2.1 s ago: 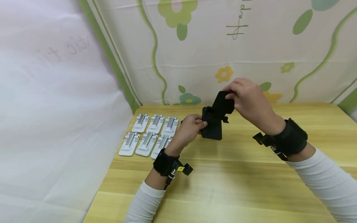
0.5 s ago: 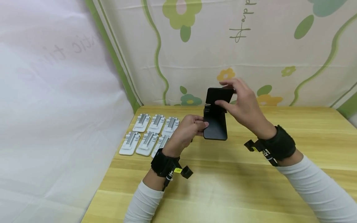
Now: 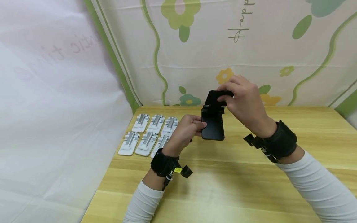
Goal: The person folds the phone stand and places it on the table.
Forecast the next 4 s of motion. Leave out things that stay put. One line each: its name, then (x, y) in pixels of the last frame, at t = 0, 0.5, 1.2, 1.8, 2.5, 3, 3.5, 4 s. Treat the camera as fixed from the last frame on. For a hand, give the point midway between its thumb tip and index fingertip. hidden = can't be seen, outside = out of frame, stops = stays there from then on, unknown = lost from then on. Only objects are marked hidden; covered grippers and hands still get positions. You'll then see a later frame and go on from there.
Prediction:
black folding phone stand: (214, 116) (209, 119) (199, 112) (202, 112) (204, 115) (204, 116) (202, 118) hidden
left hand: (207, 122) (203, 118) (193, 111) (194, 112) (196, 110) (198, 112) (195, 115) unknown
right hand: (219, 94) (216, 101) (198, 120) (210, 106) (209, 113) (210, 114) (208, 119) unknown

